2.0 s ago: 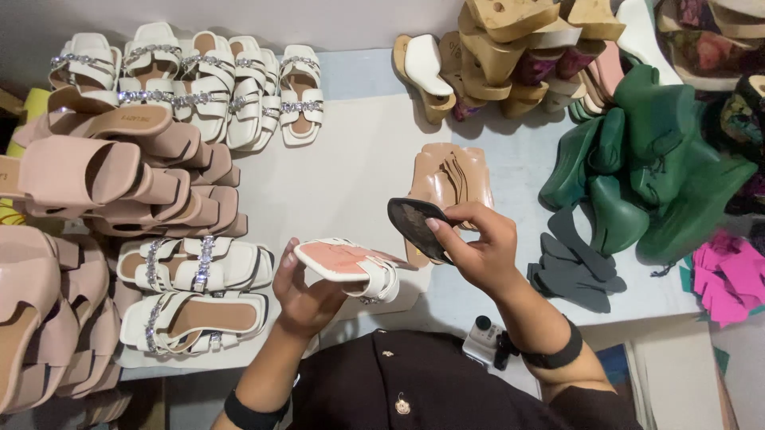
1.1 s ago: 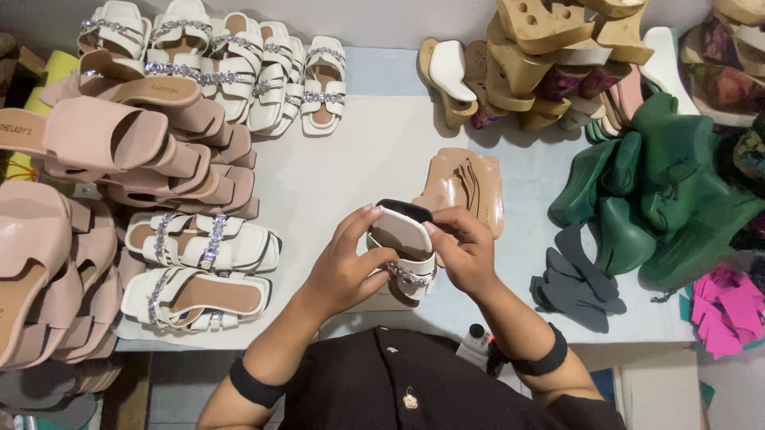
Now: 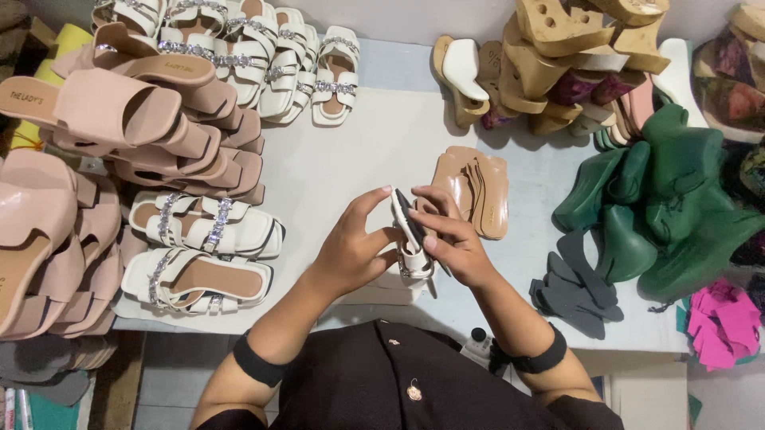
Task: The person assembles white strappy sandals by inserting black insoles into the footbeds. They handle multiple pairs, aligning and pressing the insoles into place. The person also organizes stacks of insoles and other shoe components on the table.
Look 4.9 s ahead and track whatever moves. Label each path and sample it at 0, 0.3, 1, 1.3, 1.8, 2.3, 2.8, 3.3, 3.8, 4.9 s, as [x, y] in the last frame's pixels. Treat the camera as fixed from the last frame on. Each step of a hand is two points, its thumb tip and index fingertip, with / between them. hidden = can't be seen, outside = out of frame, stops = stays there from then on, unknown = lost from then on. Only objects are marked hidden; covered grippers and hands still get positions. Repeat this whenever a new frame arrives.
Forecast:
white strappy sandal with rhinestones: [409, 241] [420, 244] [402, 276] [400, 282] [377, 265] [336, 255] [337, 253] [341, 252] [368, 243] [398, 277]
black sandal sole: [411, 223] [434, 228] [417, 272] [415, 277] [382, 235] [324, 219] [329, 217] [343, 233] hidden [398, 253]
left hand: [400, 252]/[398, 239] [401, 269]/[409, 235] [407, 332]/[420, 228] [415, 331]/[422, 239] [373, 243]/[364, 201] [273, 220]/[266, 190] [285, 214]/[275, 191] [316, 206]/[304, 231] [343, 188]/[334, 215] [386, 228]/[368, 239]
right hand: [427, 243]/[410, 215] [432, 260]/[420, 199] [420, 334]/[415, 274] [413, 334]/[415, 276] [403, 276]/[399, 222] [390, 272]/[401, 206] [386, 256]/[392, 217] [391, 274]/[389, 257] [395, 254]/[419, 250] [400, 286]/[400, 271]

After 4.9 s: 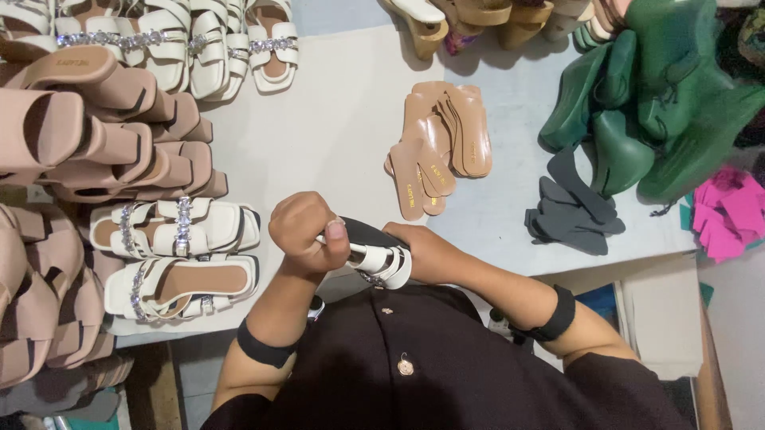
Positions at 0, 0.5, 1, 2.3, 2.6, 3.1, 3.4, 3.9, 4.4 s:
white strappy sandal with rhinestones: [373, 260] [359, 244] [357, 238] [377, 259] [391, 254] [438, 250] [429, 223] [416, 265] [412, 276]
black sandal sole: [368, 234] [348, 221] [344, 221] [376, 249] [386, 246] [447, 234] [439, 199] [419, 232] [411, 244]
left hand: [341, 218]/[328, 230] [302, 208]/[303, 225] [325, 216]/[308, 227] [369, 257]/[353, 239] [379, 234]/[378, 227] [402, 293]/[434, 217] [386, 246]/[401, 210] [404, 274]/[389, 248] [387, 285]/[383, 267]
right hand: [381, 265]/[380, 248] [387, 238]/[390, 216] [391, 256]/[371, 206] [403, 248]/[393, 238] [393, 256]/[400, 236] [505, 254]/[498, 222] [504, 187]/[494, 172] [443, 219]/[450, 229] [432, 224]/[450, 227]

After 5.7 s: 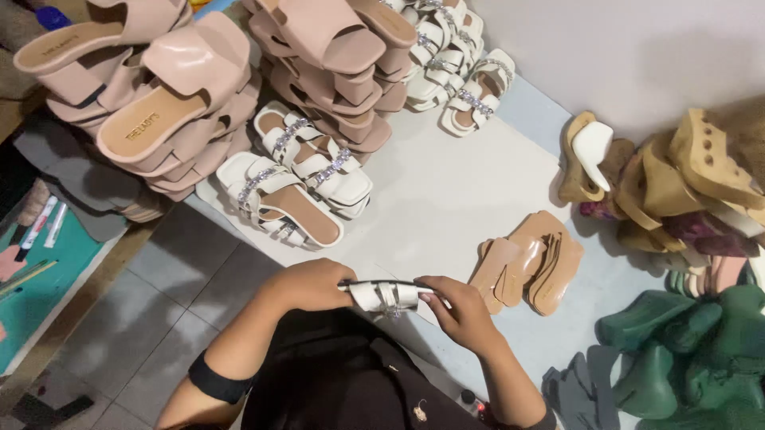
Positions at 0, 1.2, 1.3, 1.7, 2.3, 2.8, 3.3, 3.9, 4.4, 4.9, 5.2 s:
white strappy sandal with rhinestones: [382, 295] [377, 239] [378, 241] [369, 245] [340, 217] [323, 206] [314, 199] [307, 196] stops
left hand: [349, 302]/[351, 289] [270, 225]/[283, 173] [272, 224]/[284, 172] [273, 225]/[289, 171] [285, 221]/[295, 163] [288, 227]/[299, 165] [288, 223]/[299, 162] [285, 183]/[289, 160] [284, 181]/[287, 157] [302, 184]/[312, 156] [304, 186]/[313, 154]
right hand: [423, 296]/[420, 280] [440, 247]/[436, 249] [439, 250]/[437, 252] [431, 252]/[428, 254] [395, 221]/[393, 226] [375, 203]/[377, 211] [359, 207]/[374, 186] [341, 229]/[359, 200] [340, 221]/[356, 194] [318, 215]/[326, 186] [318, 215]/[324, 186]

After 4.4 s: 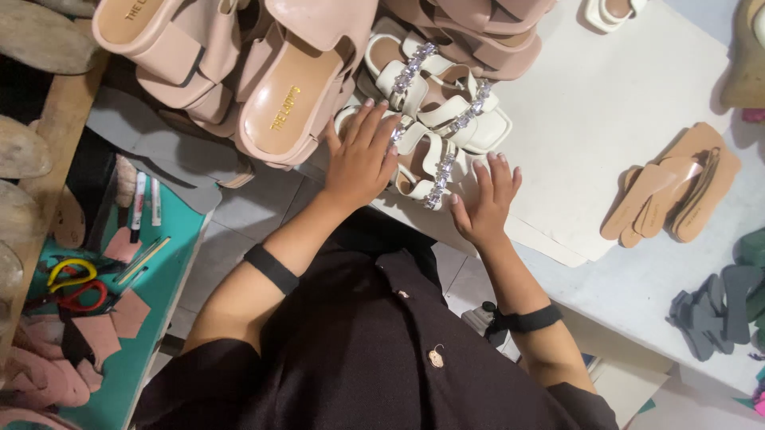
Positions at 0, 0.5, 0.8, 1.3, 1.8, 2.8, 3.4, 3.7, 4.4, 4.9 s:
bunch of dark gray insole pads: [712, 313] [712, 313] [712, 313] [712, 313] [712, 313] [721, 352] [679, 321] [679, 323] [674, 320] [697, 322]
left hand: [393, 150]/[396, 118] [419, 156]/[437, 121] [421, 158]/[437, 119] [424, 170]/[437, 128] [462, 175]/[470, 153] [630, 302]/[640, 282] [644, 323]/[653, 304] [639, 328]/[646, 308] [635, 332]/[640, 313] [640, 324]/[646, 305]
right hand: [455, 194]/[477, 162] [431, 188]/[439, 153] [430, 188]/[436, 152] [500, 232]/[516, 205] [648, 344]/[671, 340] [679, 354]/[706, 347] [625, 337]/[674, 318] [632, 337]/[674, 314] [632, 334]/[665, 312] [649, 332]/[686, 316]

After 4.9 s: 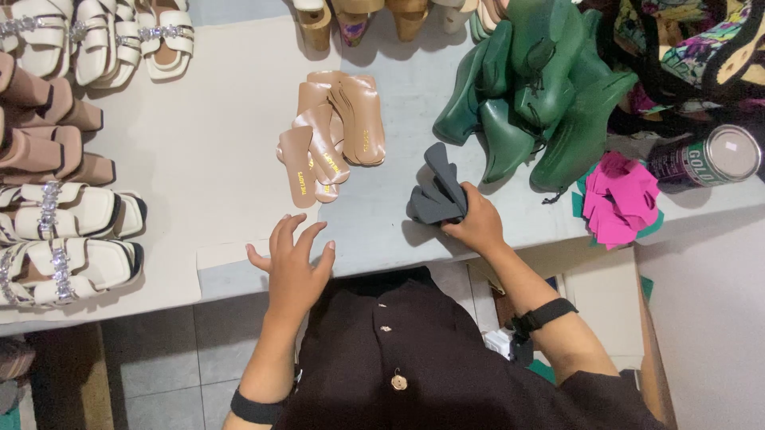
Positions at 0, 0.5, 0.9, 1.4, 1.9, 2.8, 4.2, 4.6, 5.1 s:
bunch of dark gray insole pads: [438, 190] [423, 166] [418, 196] [425, 164] [407, 179] [412, 181] [418, 175] [419, 182] [413, 177]
left hand: [332, 248]/[324, 228] [324, 215]/[317, 192] [328, 201]/[325, 178] [314, 199]/[310, 176] [347, 206]/[340, 182] [372, 212]/[373, 184] [397, 172]/[403, 121] [374, 188]/[382, 155] [367, 192]/[364, 144]
right hand: [445, 225]/[461, 185] [428, 200]/[444, 155] [430, 228]/[437, 187] [424, 196]/[442, 160] [420, 207]/[435, 162] [442, 187]/[449, 165] [440, 199]/[449, 176] [437, 222]/[444, 200] [427, 212]/[435, 190]

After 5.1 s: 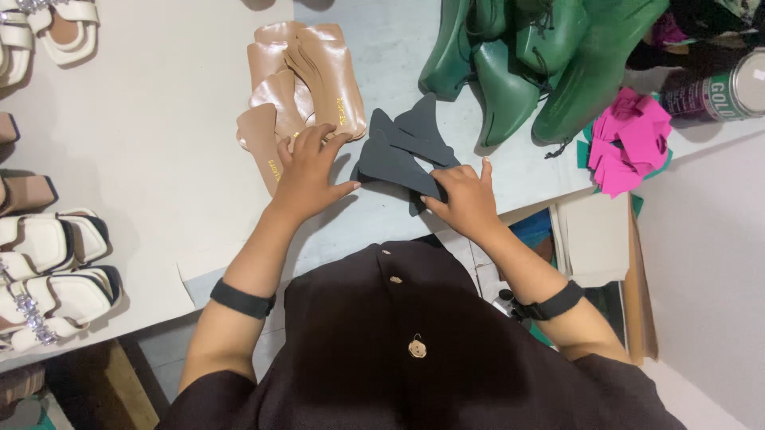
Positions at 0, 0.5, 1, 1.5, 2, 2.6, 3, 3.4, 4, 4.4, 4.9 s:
bunch of dark gray insole pads: [404, 155] [396, 167] [392, 176] [392, 171] [392, 173] [390, 176] [385, 185] [390, 178] [395, 180] [395, 178] [396, 173]
left hand: [357, 191]/[347, 137] [355, 243]/[364, 212] [358, 218]/[364, 221] [334, 225]/[326, 177] [348, 213]/[342, 180] [352, 207]/[338, 173] [315, 193]/[321, 155] [343, 197]/[361, 185] [333, 204]/[348, 191] [333, 214]/[351, 187] [329, 217]/[339, 165]
right hand: [425, 203]/[432, 176] [379, 243]/[379, 218] [409, 181]/[419, 154] [408, 196]/[417, 177] [374, 231]/[383, 208] [414, 192]/[414, 177] [387, 225]/[386, 193] [365, 243]/[374, 209] [385, 237]/[391, 217] [384, 236]/[390, 208] [409, 196]/[423, 178]

